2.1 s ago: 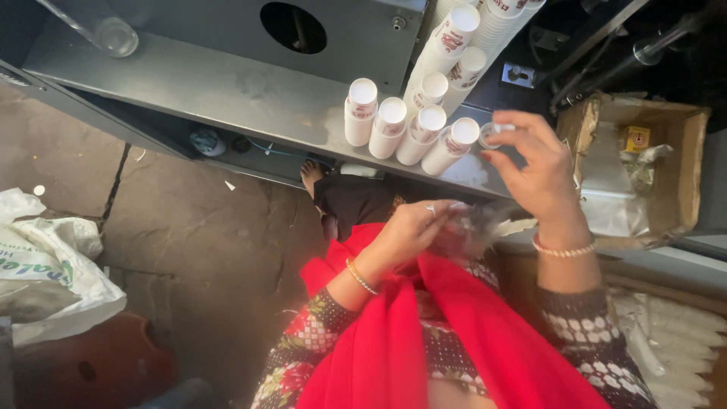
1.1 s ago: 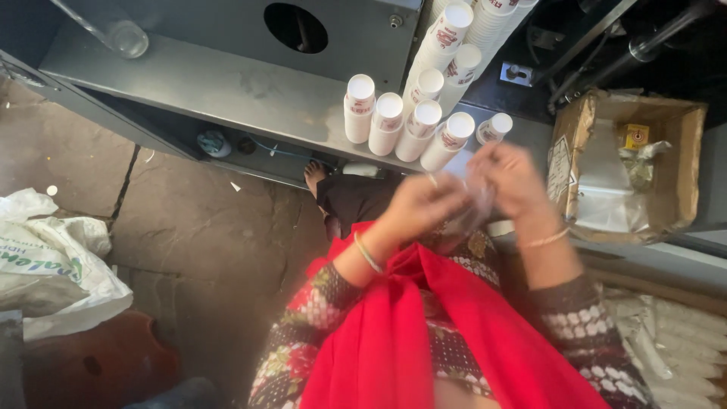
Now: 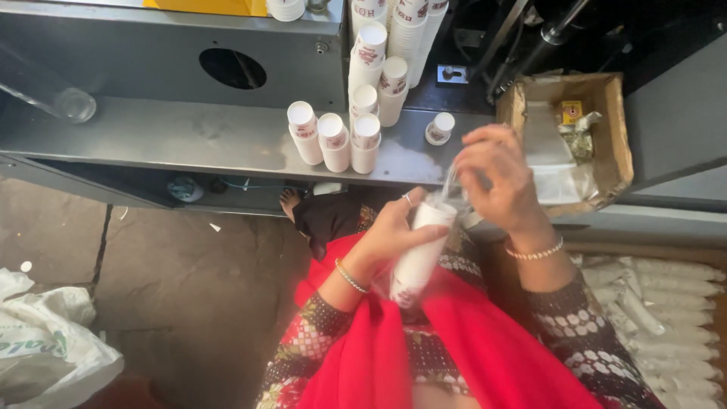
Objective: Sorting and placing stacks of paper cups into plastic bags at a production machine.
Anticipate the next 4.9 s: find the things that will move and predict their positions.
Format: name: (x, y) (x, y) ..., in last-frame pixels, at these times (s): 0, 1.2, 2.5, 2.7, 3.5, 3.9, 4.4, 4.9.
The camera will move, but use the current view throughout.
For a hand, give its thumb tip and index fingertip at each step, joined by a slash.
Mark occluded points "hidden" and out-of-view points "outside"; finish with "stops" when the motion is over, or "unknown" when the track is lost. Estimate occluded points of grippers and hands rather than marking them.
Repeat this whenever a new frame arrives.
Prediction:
paper cup stack: (392, 91) (392, 99) (401, 149) (401, 149) (401, 149) (401, 149) (399, 165) (420, 247)
clear plastic bag: hidden hidden (549, 125) (526, 153) (507, 232) (444, 234) (445, 160) (420, 243)
left hand: (443, 230)/(440, 201) (369, 150)/(371, 137) (410, 185)/(412, 177) (435, 187)/(437, 181) (412, 202)/(411, 208) (429, 228)/(423, 226) (377, 172)/(383, 174) (397, 173)/(398, 168)
right hand: (459, 163)/(464, 165) (388, 95)/(402, 83) (558, 135)/(559, 133) (549, 167)/(544, 160) (450, 193)/(445, 200) (420, 193)/(423, 194) (410, 146)/(405, 146) (407, 181)/(406, 180)

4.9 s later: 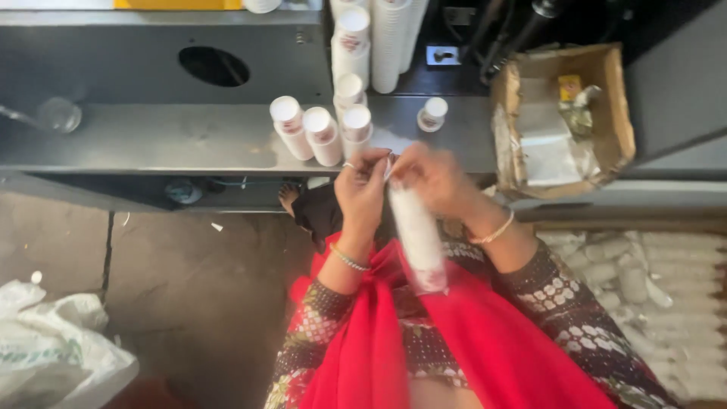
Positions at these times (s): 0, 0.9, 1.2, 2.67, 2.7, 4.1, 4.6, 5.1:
tall paper cup stack: (389, 43) (389, 43) (393, 29) (439, 138) (439, 138) (414, 136) (384, 138) (362, 138)
left hand: (388, 163)/(389, 157) (437, 178)/(439, 178) (416, 187)/(416, 188) (426, 173)/(410, 138) (426, 173)/(411, 138) (414, 177)/(399, 153) (374, 174)/(369, 162) (381, 159)/(386, 170)
right hand: (398, 171)/(396, 170) (553, 161)/(552, 161) outside (422, 172)/(421, 132) (422, 174)/(420, 132) (421, 168)/(412, 130) (396, 150)/(401, 106) (392, 151)/(395, 109)

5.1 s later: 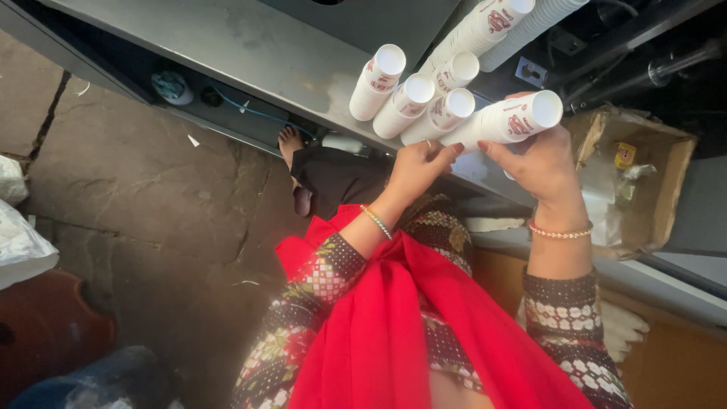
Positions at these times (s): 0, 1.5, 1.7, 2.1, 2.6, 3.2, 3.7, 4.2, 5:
short paper cup stack: (527, 140) (527, 140) (527, 140) (527, 140) (527, 140) (527, 140) (527, 140) (535, 143) (546, 148)
tall paper cup stack: (501, 123) (518, 103) stops
tall paper cup stack: (477, 31) (560, 74) (566, 103) (546, 147) (539, 117) (621, 115) (479, 139) (481, 130) (541, 108)
left hand: (457, 148)/(449, 161) (467, 163)/(460, 146) (485, 177)/(473, 144) (464, 179)/(453, 158) (453, 153)/(442, 162) (481, 152)/(463, 166) (434, 173)/(425, 176) (450, 152)/(437, 168) (489, 169)/(472, 170)
right hand: (482, 146)/(506, 104) (565, 68)/(618, 10) (566, 124)/(606, 74) (503, 177)/(527, 136) (486, 151)/(509, 114) (531, 138)/(551, 120) (443, 169)/(459, 151) (466, 160)/(494, 135) (548, 146)/(579, 133)

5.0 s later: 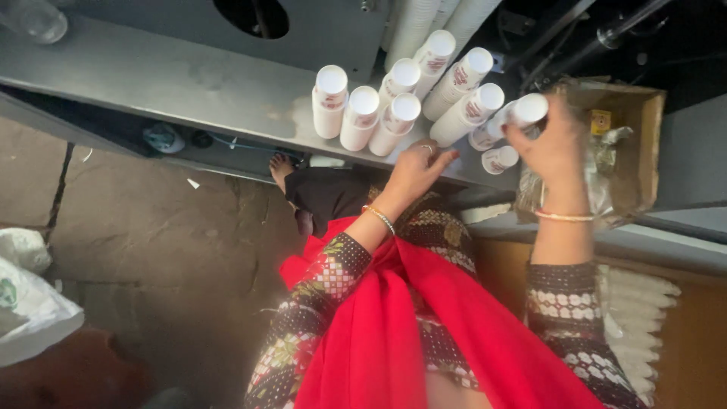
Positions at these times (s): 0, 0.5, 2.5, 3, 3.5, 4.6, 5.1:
short paper cup stack: (505, 123) (455, 142) (469, 128) (471, 134) (455, 132) hidden hidden
tall paper cup stack: hidden hidden hidden hidden hidden (517, 106) (464, 114)
left hand: (455, 154)/(441, 158) (453, 159)/(443, 137) (468, 147)/(459, 121) (468, 152)/(460, 128) (454, 151)/(441, 128) (469, 147)/(461, 111) (416, 161)/(408, 149)
right hand: (506, 121)/(533, 102) (463, 160)/(477, 136) unknown

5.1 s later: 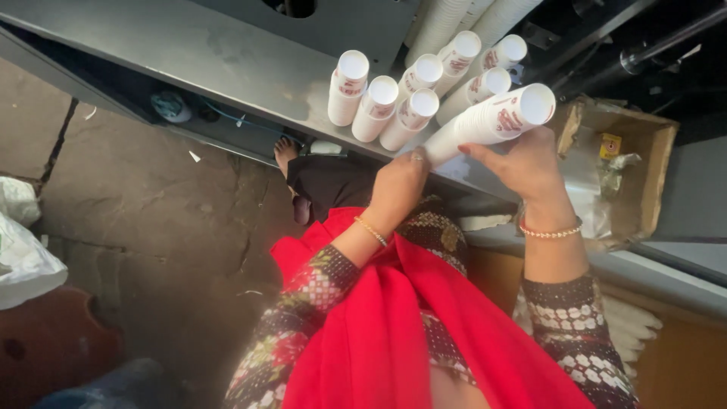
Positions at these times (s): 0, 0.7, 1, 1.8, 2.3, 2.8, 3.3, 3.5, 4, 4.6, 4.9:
tall paper cup stack: (488, 125) (482, 109) (485, 112) (441, 142) stops
tall paper cup stack: hidden hidden hidden (513, 14) (513, 14) (513, 14) (513, 14) (513, 14) (513, 14) (559, 54) (498, 138)
left hand: (429, 167)/(423, 153) (435, 146)/(429, 163) (435, 147)/(429, 165) (405, 175)/(398, 177) (406, 178)/(400, 179) (398, 175)/(392, 177) (415, 169)/(410, 173) (416, 166)/(412, 170) (408, 180)/(402, 184) (408, 183)/(401, 187) (417, 181)/(411, 183)
right hand: (464, 150)/(481, 115) (453, 142)/(469, 113) (458, 138)/(481, 101) (418, 165)/(438, 146) (547, 76)/(553, 65) outside (446, 141)/(464, 130) (442, 137)/(461, 128) (546, 10)/outside (561, 53)/(607, 10) (501, 148)/(529, 112)

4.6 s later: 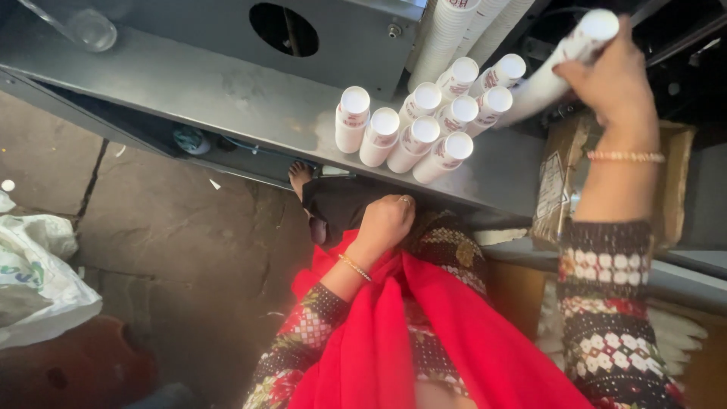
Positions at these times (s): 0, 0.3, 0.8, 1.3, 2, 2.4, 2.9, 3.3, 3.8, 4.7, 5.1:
tall paper cup stack: (557, 70) (498, 159) (494, 164) (513, 158) (468, 175) (454, 201) (482, 236) (481, 242) (489, 243) (469, 248) (471, 246)
left hand: (413, 203)/(407, 208) (421, 202)/(416, 204) (457, 189)/(451, 200) (468, 190)/(461, 208) (440, 195)/(433, 180) (455, 220)/(447, 205) (471, 261)/(448, 232) (463, 268)/(448, 229) (454, 274)/(435, 231) (444, 275)/(435, 233) (444, 277)/(434, 231)
right hand: (558, 69)/(602, 24) (502, 168)/(527, 132) (477, 187)/(510, 149) (495, 180)/(525, 147) (478, 190)/(494, 155) (445, 239)/(454, 207) (485, 256)/(491, 220) (487, 262)/(493, 225) (486, 265)/(503, 223) (468, 272)/(480, 228) (466, 269)/(479, 224)

